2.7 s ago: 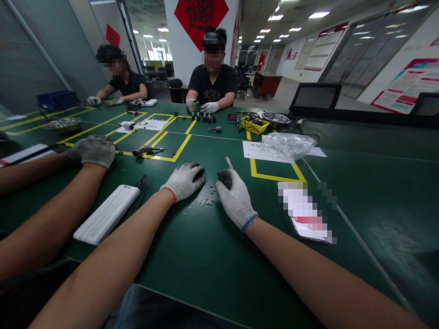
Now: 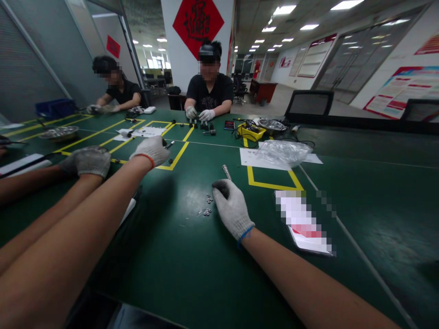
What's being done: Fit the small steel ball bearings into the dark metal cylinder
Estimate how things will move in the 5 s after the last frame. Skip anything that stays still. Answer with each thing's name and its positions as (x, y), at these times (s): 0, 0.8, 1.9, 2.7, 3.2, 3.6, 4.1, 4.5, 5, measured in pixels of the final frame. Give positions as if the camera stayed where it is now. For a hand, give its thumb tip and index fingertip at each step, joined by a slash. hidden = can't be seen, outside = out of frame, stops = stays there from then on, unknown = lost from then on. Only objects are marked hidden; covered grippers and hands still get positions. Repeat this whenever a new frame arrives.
dark metal cylinder with shaft: (165, 143) (208, 184) (225, 180) (222, 182) (226, 172) (227, 175) (226, 176) stops
dark metal cylinder with shaft: (211, 133) (211, 133) (211, 133) (211, 133) (216, 147) (218, 151) (214, 156) (210, 157) (208, 162)
left hand: (170, 154)/(166, 151) (217, 187)/(214, 175) (198, 181)/(197, 175) (211, 163)/(208, 158) (214, 152)/(214, 145) (216, 156)/(216, 149) (210, 161)/(213, 153) (206, 162)/(209, 154) (205, 165)/(208, 158)
right hand: (214, 190)/(212, 186) (215, 194)/(212, 182) (219, 182)/(219, 180) (218, 183)/(218, 182) stops

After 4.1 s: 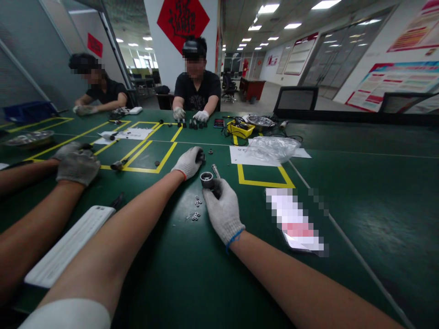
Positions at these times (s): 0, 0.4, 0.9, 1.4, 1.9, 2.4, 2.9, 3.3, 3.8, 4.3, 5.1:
dark metal cylinder with shaft: (207, 180) (209, 181) (205, 183) (199, 189) (198, 189) (203, 191) (204, 182) (194, 176) (185, 187) (185, 188) (191, 183)
dark metal cylinder with shaft: (200, 156) (196, 158) (195, 163) (190, 175) (179, 171) (169, 168) (158, 165) stops
left hand: (199, 161)/(202, 153) (195, 164)/(197, 155) (194, 167)/(197, 159) (188, 177)/(194, 172) (179, 174)/(180, 169) (163, 173)/(163, 169) (203, 179)/(206, 172) (201, 179)/(201, 168) (190, 189)/(193, 181) (189, 190)/(194, 182) (190, 187)/(193, 182)

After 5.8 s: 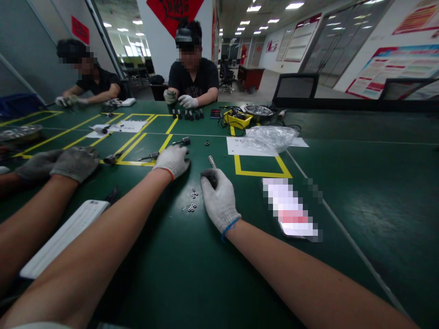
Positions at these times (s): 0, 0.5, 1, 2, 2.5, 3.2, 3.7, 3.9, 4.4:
dark metal cylinder with shaft: (183, 142) (166, 127) hidden hidden hidden hidden hidden hidden hidden
small steel ball bearing ring: (206, 143) (206, 143) (202, 148) (190, 161) (199, 176) hidden hidden hidden hidden
left hand: (189, 160)/(186, 154) (198, 154)/(197, 149) (208, 145)/(209, 145) (191, 157)/(190, 159) (203, 170)/(202, 170) (206, 170)/(199, 177) (168, 158)/(166, 151) (164, 163)/(156, 148) (159, 164)/(159, 159)

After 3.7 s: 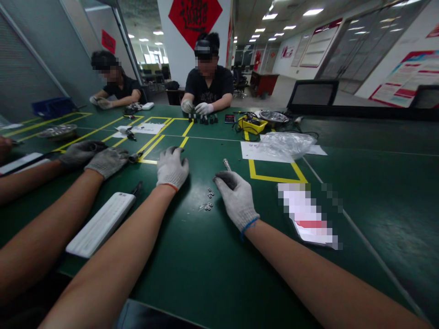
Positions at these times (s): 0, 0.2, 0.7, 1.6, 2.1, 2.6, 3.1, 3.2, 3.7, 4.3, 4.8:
dark metal cylinder with shaft: hidden hidden hidden (212, 173) (214, 176) (215, 172) (209, 171) (210, 170) (217, 182) (216, 184) (215, 187)
left hand: (185, 159)/(183, 152) (181, 163)/(174, 149) (176, 163)/(176, 160) (218, 178)/(215, 169) (218, 181)/(218, 172) (216, 178)/(218, 168) (217, 173)/(215, 172) (217, 171)/(216, 171) (216, 176)/(221, 171) (216, 174)/(219, 173) (212, 171)/(213, 171)
right hand: (214, 179)/(215, 176) (215, 179)/(215, 176) (216, 178)/(217, 177) (220, 171)/(221, 170) (218, 175)/(220, 175) (222, 171)/(223, 170) (223, 170)/(225, 171) (222, 171)/(225, 171) (223, 172)/(226, 172) (221, 173)/(224, 173) (226, 175)/(225, 173)

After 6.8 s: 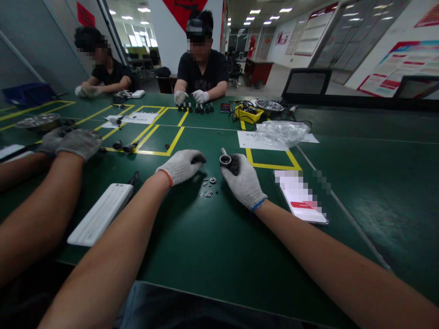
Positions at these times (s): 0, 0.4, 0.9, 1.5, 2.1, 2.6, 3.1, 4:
small steel ball bearing ring: (213, 180) (211, 172) (210, 161) (211, 153) (216, 156) (213, 149) (213, 150) (224, 160)
left hand: (200, 164)/(205, 164) (213, 179)/(214, 178) (210, 159)/(211, 160) (209, 155)/(209, 150) (216, 160)/(216, 148) (216, 154)/(214, 144) (213, 152)/(211, 144) (224, 163)/(223, 161)

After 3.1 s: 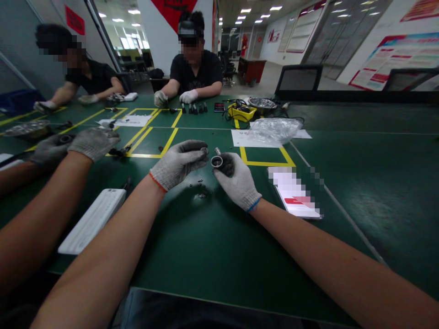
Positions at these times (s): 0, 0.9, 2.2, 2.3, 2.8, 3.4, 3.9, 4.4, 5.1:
small steel ball bearing ring: (205, 151) (216, 160) hidden hidden hidden hidden hidden hidden hidden
left hand: (206, 153)/(203, 145) (217, 163)/(216, 161) (212, 164)/(212, 165) (211, 165)/(211, 165) (210, 164)/(207, 164) (210, 161)/(208, 161) (211, 160)/(209, 160) (212, 163)/(209, 162) (211, 170)/(217, 165)

